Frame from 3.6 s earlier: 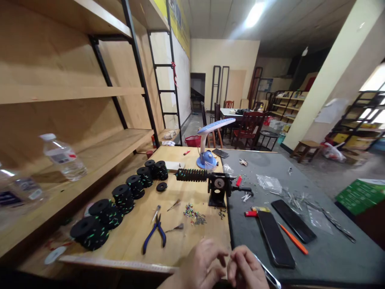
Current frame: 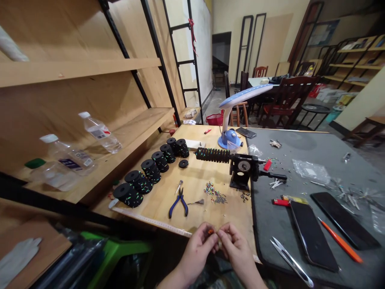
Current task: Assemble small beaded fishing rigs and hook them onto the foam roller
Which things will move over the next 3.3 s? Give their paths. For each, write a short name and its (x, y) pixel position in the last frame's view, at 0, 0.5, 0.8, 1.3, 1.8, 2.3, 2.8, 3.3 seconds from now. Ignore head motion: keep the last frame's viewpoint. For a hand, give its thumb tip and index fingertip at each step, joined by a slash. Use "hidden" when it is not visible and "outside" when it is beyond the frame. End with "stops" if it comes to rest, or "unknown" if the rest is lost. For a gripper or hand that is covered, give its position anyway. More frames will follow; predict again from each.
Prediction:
small bundle of wire pins with orange end: (211, 232) (209, 234) (209, 235) (208, 236) (209, 235) (210, 238) (214, 242) (216, 245)
left hand: (219, 233)/(215, 236) (216, 233)/(214, 239) (216, 235)/(212, 242) (214, 237)/(212, 241) (215, 237)/(212, 241) (216, 239)/(214, 244) (218, 243)/(218, 248) (218, 247)/(220, 250)
right hand: (219, 230)/(221, 239) (219, 236)/(218, 244) (222, 234)/(222, 241) (217, 239)/(221, 249) (217, 240)/(222, 250) (219, 236)/(221, 247) (219, 235)/(222, 243) (223, 230)/(227, 239)

